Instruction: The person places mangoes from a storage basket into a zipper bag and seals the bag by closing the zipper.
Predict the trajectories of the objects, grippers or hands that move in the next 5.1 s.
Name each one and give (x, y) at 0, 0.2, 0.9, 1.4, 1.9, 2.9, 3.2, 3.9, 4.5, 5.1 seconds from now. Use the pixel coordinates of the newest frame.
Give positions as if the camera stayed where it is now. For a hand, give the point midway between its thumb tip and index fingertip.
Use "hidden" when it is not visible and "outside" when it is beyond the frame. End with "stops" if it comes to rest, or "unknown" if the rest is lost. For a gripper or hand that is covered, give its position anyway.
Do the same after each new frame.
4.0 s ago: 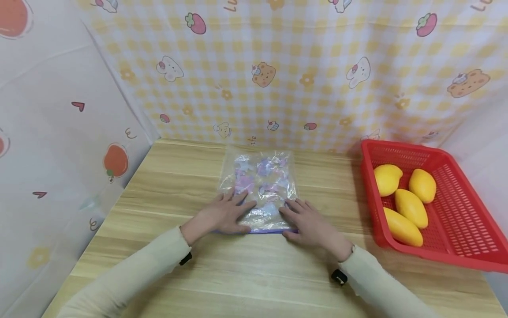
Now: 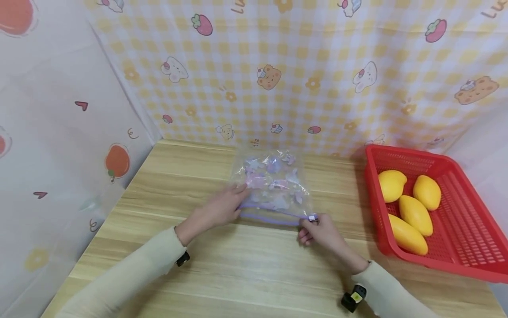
yellow mango: (406, 235) (406, 235) (406, 235) (406, 235) (406, 235) (406, 235) (406, 235) (404, 235) (408, 235) (417, 216)
left hand: (244, 199) (243, 205) (242, 210) stops
right hand: (297, 227) (299, 227) (310, 240) (318, 215) (342, 189) (402, 198) (400, 219) (398, 233) (403, 236) (417, 219)

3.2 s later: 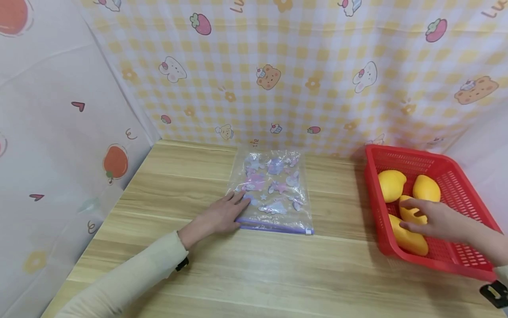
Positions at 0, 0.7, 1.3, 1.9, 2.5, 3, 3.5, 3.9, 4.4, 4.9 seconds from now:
yellow mango: (407, 236) (405, 236) (409, 236) (418, 217) (428, 186) (406, 173) (380, 174) (364, 179) (350, 181) (331, 190)
right hand: (401, 220) (398, 233) (404, 236) (417, 219) (424, 190) (401, 177) (373, 177) (359, 181) (345, 184) (327, 196)

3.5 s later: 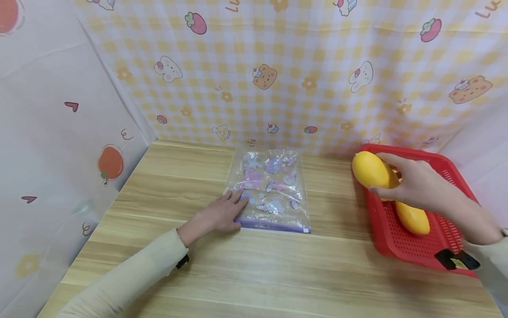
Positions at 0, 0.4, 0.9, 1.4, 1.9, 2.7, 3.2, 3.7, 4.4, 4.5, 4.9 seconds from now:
yellow mango: (375, 174) (360, 180) (346, 182) (328, 191) (317, 202) (307, 218) (299, 223) (289, 231) (278, 242) stops
right hand: (369, 176) (356, 181) (342, 184) (324, 195) (314, 207) (302, 223) (295, 228) (283, 234) (272, 247) (270, 245) (271, 242)

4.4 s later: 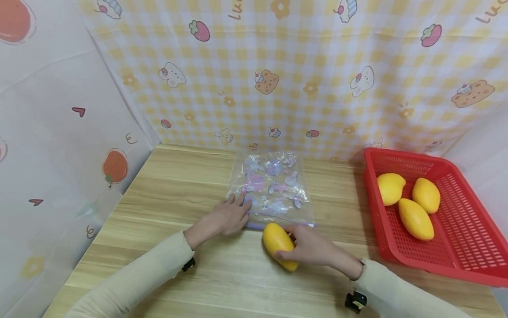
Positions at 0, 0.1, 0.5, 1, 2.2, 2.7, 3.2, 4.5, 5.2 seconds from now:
yellow mango: (279, 246) (278, 244) (278, 242) (280, 240) (284, 241) (281, 232) (276, 226) (273, 223) (271, 221)
right hand: (274, 250) (272, 249) (272, 246) (275, 243) (287, 250) (284, 242) (278, 238) (277, 240) (271, 248)

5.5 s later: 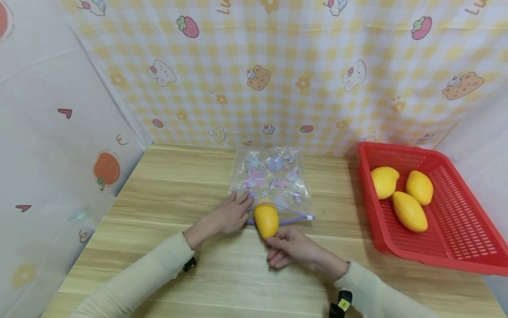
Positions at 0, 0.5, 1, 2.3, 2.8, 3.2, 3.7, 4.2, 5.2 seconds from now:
yellow mango: (266, 219) (265, 218) (265, 212) (264, 208) stops
right hand: (263, 247) (257, 245) (257, 237) (254, 233) (244, 237) (249, 234) (245, 233) (248, 229) (282, 229)

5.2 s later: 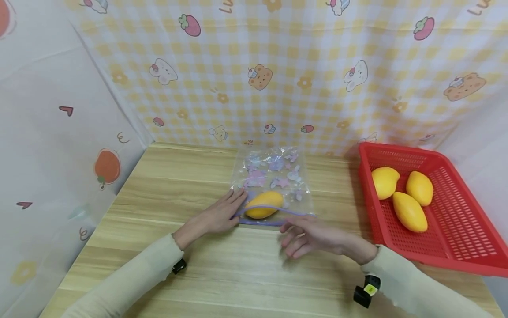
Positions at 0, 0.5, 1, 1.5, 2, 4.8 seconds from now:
right hand: (282, 228) (315, 204) (347, 187) (375, 180) (400, 170) unknown

